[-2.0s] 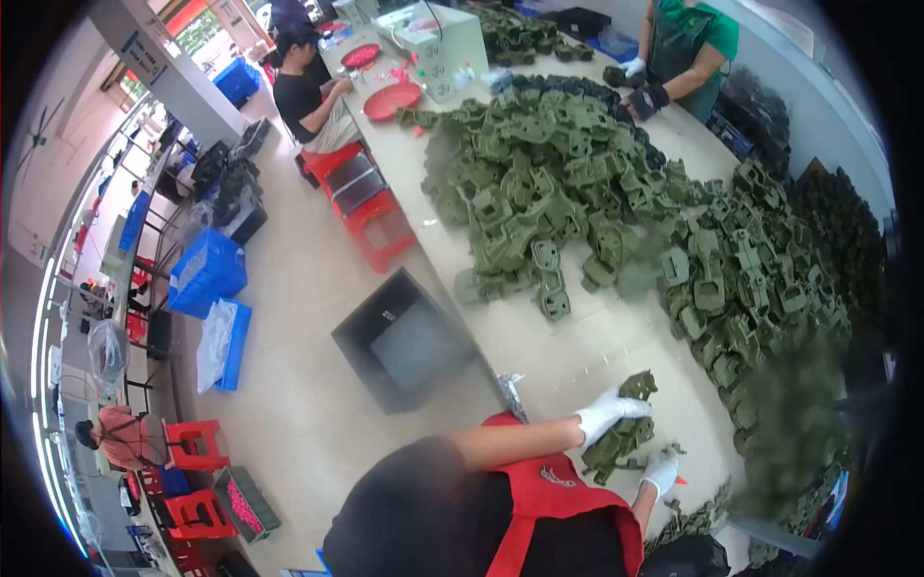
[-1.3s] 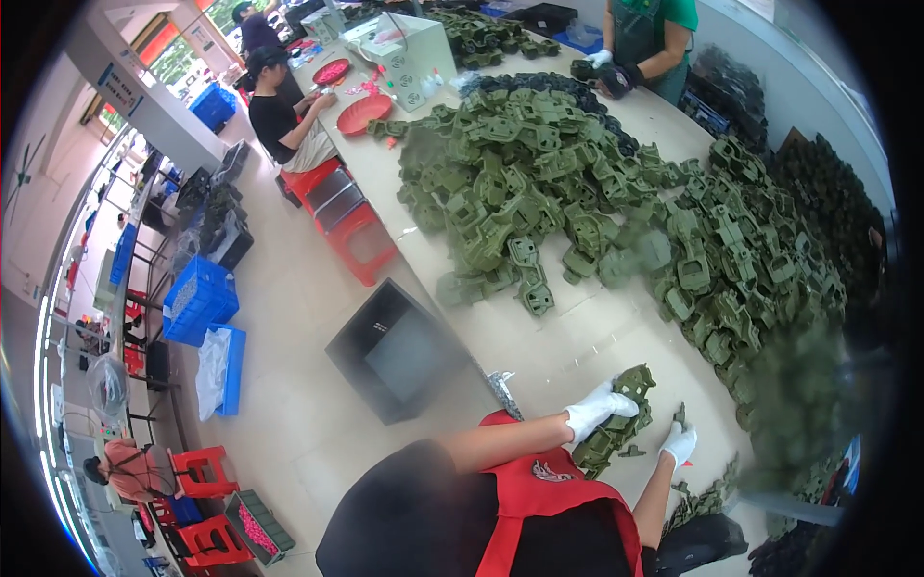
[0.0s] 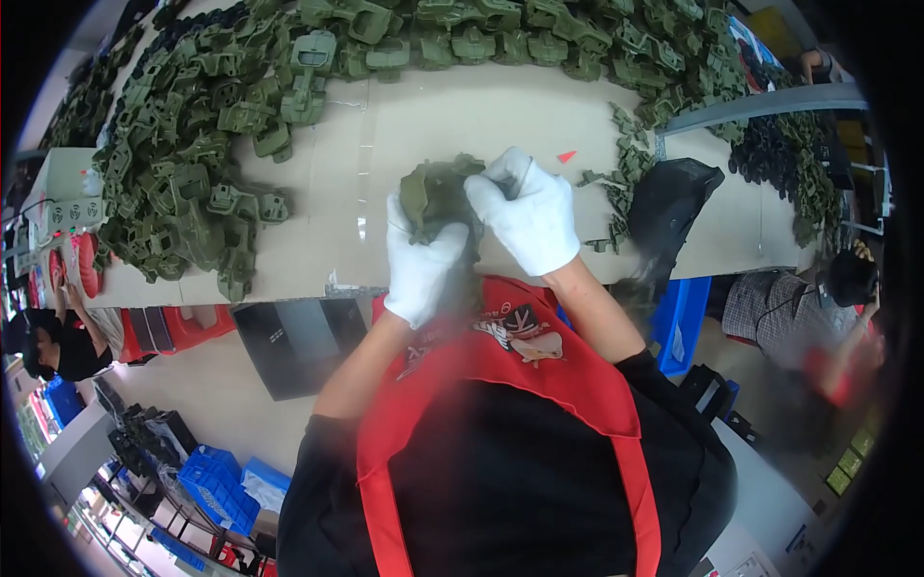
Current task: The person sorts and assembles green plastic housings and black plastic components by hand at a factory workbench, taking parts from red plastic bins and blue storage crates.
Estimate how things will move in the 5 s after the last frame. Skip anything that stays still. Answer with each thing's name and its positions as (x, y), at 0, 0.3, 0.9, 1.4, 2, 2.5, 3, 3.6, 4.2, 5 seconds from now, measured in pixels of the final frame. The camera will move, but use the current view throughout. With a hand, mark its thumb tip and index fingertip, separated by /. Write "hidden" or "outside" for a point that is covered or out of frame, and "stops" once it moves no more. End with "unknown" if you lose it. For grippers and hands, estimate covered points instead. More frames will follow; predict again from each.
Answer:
green plastic housing: (442, 224) (444, 228) (443, 225) (419, 230) (383, 221) (378, 221) (373, 217) (383, 215) (384, 199) (444, 235)
narrow green plastic cover: hidden hidden hidden (460, 189) (460, 189) (460, 189) (460, 189) (466, 174) (400, 204) hidden
small green plastic clip: (491, 179) (476, 182) (467, 176) hidden hidden hidden hidden hidden hidden hidden
small green plastic clip: hidden hidden hidden (501, 208) (449, 249) (430, 245) (427, 239) hidden hidden hidden
left hand: (463, 225)/(436, 186) (469, 230)/(437, 189) (463, 235)/(438, 189) (421, 230)/(434, 217) (414, 236)/(403, 211) (410, 242)/(406, 225) (402, 232)/(403, 208) (343, 217)/(380, 189) (407, 212)/(393, 173) (429, 314)/(421, 293)
right hand: (478, 186)/(491, 186) (470, 189)/(482, 195) (472, 183)/(477, 180) (503, 216)/(502, 200) (451, 252)/(449, 241) (439, 250)/(445, 242) (436, 240)/(438, 230) (466, 160)/(465, 144) (410, 201)/(397, 181) (479, 254)/(471, 195)

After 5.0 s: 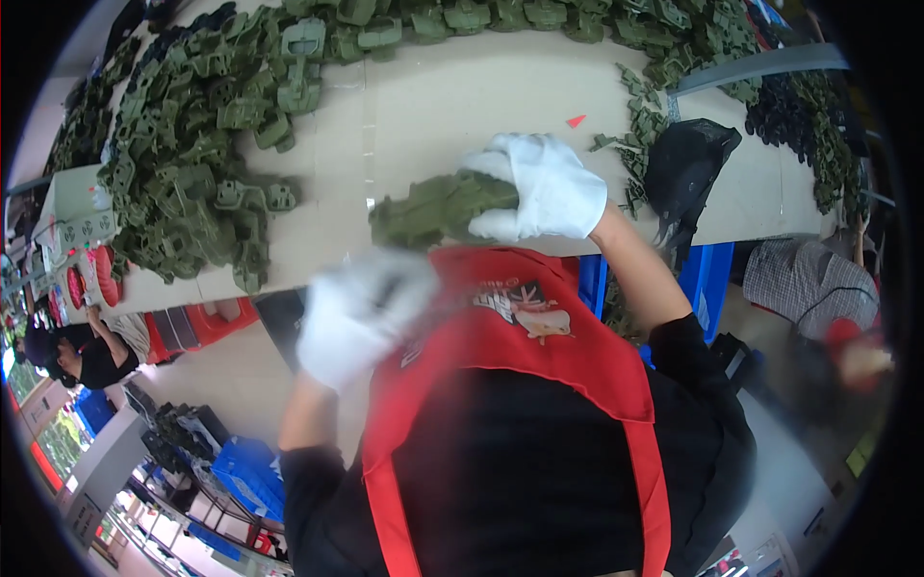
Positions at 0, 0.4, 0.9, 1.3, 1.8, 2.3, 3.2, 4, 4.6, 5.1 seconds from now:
green plastic housing: (445, 208) (470, 244) (466, 241) (468, 235) (440, 254) (445, 248) (230, 15) outside hidden hidden
green plastic housing: hidden hidden hidden hidden hidden hidden hidden hidden (348, 82) (432, 171)
left hand: (432, 291)/(423, 269) (480, 279)/(453, 222) (479, 267)/(466, 236) (439, 262)/(416, 220) (456, 272)/(437, 233) (454, 258)/(435, 224) (207, 42)/(217, 37) (247, 54)/(235, 34) (341, 88)/(360, 74) (466, 206)/(432, 147)
right hand: (482, 225)/(470, 165) (505, 269)/(475, 210) (479, 242)/(469, 208) (535, 199)/(525, 186) (451, 261)/(431, 229) (451, 248)/(435, 222) (483, 151)/(491, 122) (465, 184)/(472, 160) (388, 100)/(389, 58) (458, 212)/(455, 187)

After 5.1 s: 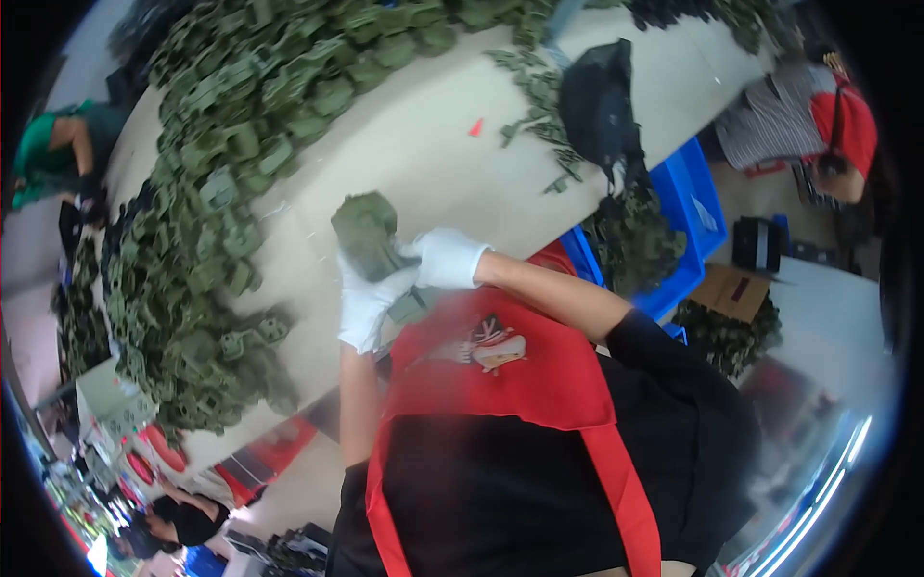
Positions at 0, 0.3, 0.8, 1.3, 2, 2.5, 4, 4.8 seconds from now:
green plastic housing: (375, 248) (373, 279) (383, 257) (391, 259) (394, 260) (389, 272) (355, 280) (349, 270)
small green plastic clip: hidden hidden (483, 135) (398, 207) (399, 223) hidden hidden hidden
left hand: (418, 263)/(367, 226) (362, 301)/(374, 247) (378, 242)/(373, 219) (406, 249)/(371, 229) (417, 252)/(376, 225) (384, 255)/(373, 236) (379, 274)/(369, 256) (359, 260)/(356, 249)
right hand: (414, 272)/(402, 250) (442, 236)/(440, 220) (477, 150)/(484, 145) (400, 218)/(412, 211) (395, 223)/(406, 219) (474, 133)/(472, 129) (421, 284)/(420, 273) (419, 277)/(407, 254)

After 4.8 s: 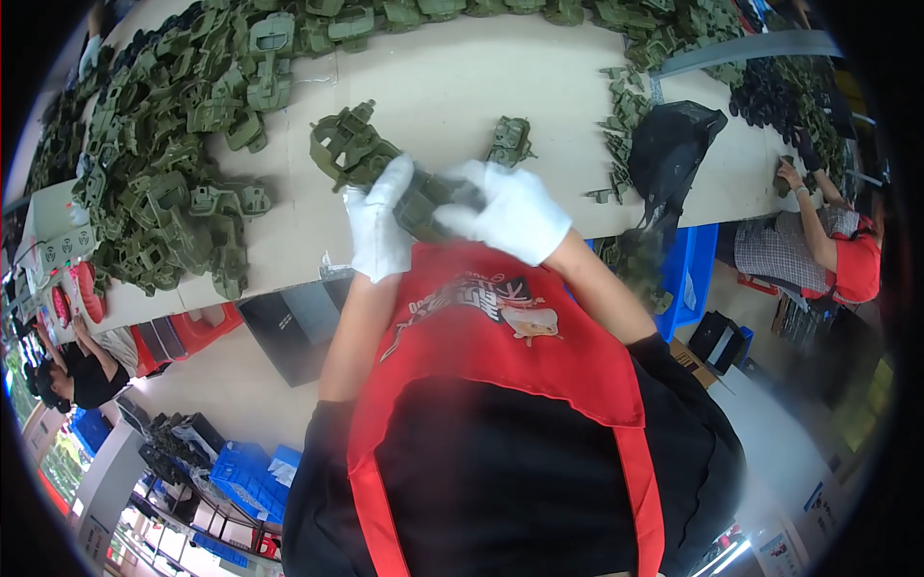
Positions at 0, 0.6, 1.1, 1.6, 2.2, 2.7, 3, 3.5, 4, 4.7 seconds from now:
green plastic housing: (383, 170) (365, 186) (387, 167) (380, 178) (398, 173) (403, 162) (417, 161) (390, 151) (425, 163) (464, 237)
narrow green plastic cover: (508, 146) (508, 146) (508, 146) (535, 122) (498, 139) (428, 158) (447, 166) (405, 152) hidden hidden
left hand: (401, 164)/(400, 153) (398, 187)/(399, 169) (391, 158)/(401, 150) (360, 160)/(372, 146) (348, 167)/(396, 147) (356, 163)/(401, 123) (373, 165)/(394, 118) (404, 151)/(397, 104) (437, 273)/(431, 253) (477, 271)/(450, 219)
right hand: (455, 212)/(452, 183) (445, 210)/(452, 199) (464, 166)/(467, 168) (521, 147)/(544, 138) (503, 124)/(504, 112) (448, 143)/(434, 126) (461, 140)/(453, 117) (418, 128)/(405, 72) (466, 179)/(466, 118) (487, 242)/(459, 188)

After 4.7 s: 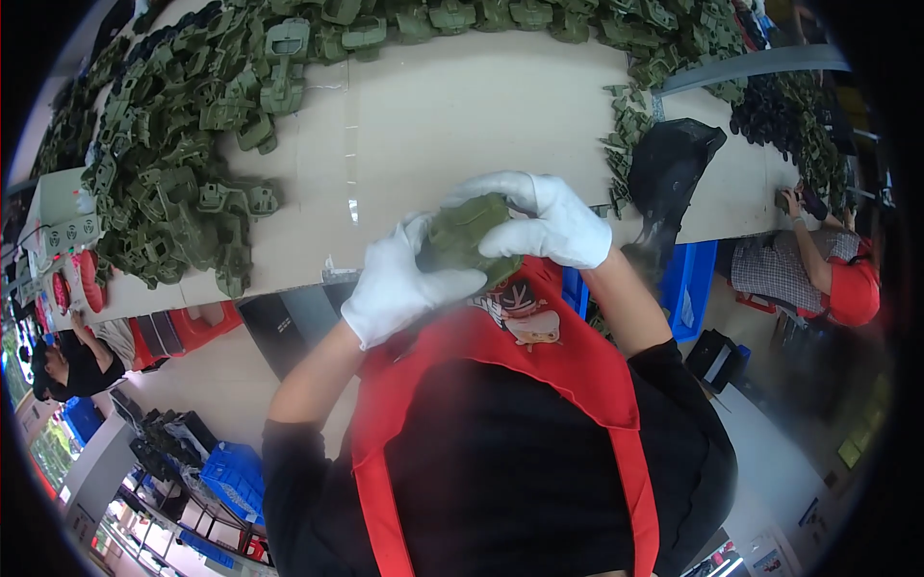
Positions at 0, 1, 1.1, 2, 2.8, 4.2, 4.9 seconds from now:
green plastic housing: (465, 242) (418, 254) (418, 254) (440, 240) outside hidden hidden
green plastic housing: hidden hidden hidden hidden hidden (311, 38) (394, 139)
left hand: (476, 276)/(452, 226) (437, 270)/(425, 235) (436, 270)/(424, 234) (447, 253)/(418, 200) (198, 7)/(206, 5) (312, 65)/(282, 62) (395, 141)/(398, 117)
right hand: (486, 248)/(461, 196) (422, 261)/(414, 231) (421, 258)/(413, 231) (453, 292)/(436, 215) (452, 163)/(462, 138) (469, 222)/(472, 195) (402, 142)/(410, 95)

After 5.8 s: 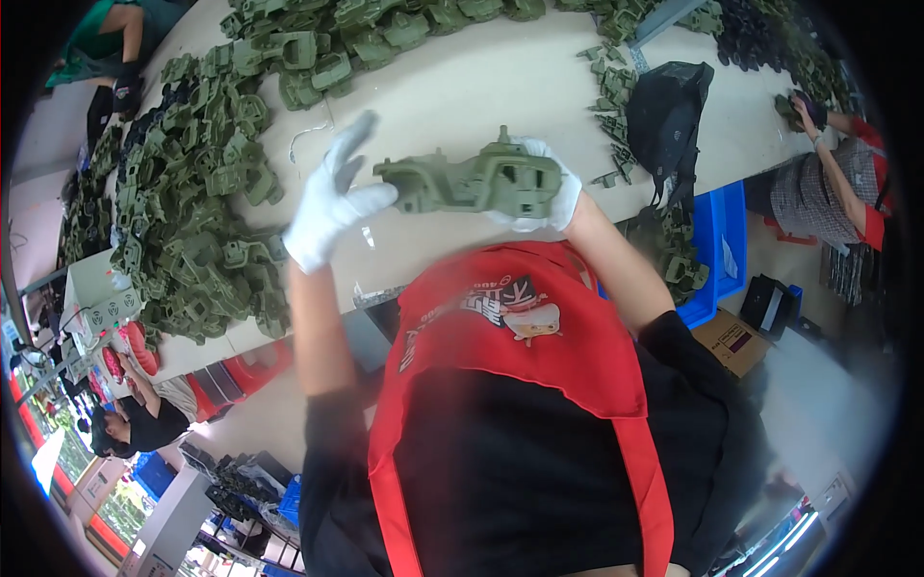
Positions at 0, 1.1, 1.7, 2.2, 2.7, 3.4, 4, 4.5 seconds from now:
green plastic housing: (469, 182) (413, 206) (416, 205) (438, 227) (422, 225) (425, 224) (442, 209) (445, 207)
narrow green plastic cover: hidden (480, 167) (456, 144) stops
small green plastic clip: (606, 180) (606, 180) (589, 158) (525, 129) (430, 174) (427, 180) (466, 167) hidden
left hand: (390, 180)/(363, 118) (405, 242)/(418, 189) (422, 181)/(428, 167) (431, 189)/(404, 160) (375, 213)/(405, 191) (448, 213)/(409, 190) (462, 208)/(425, 179) (448, 207)/(456, 194)
right hand: (513, 148)/(481, 159) (485, 197)/(485, 174) (593, 168)/(601, 161) (521, 145)/(523, 134) (445, 180)/(441, 168) (439, 186)/(450, 178) (458, 176)/(461, 164) (615, 180)/(620, 168)

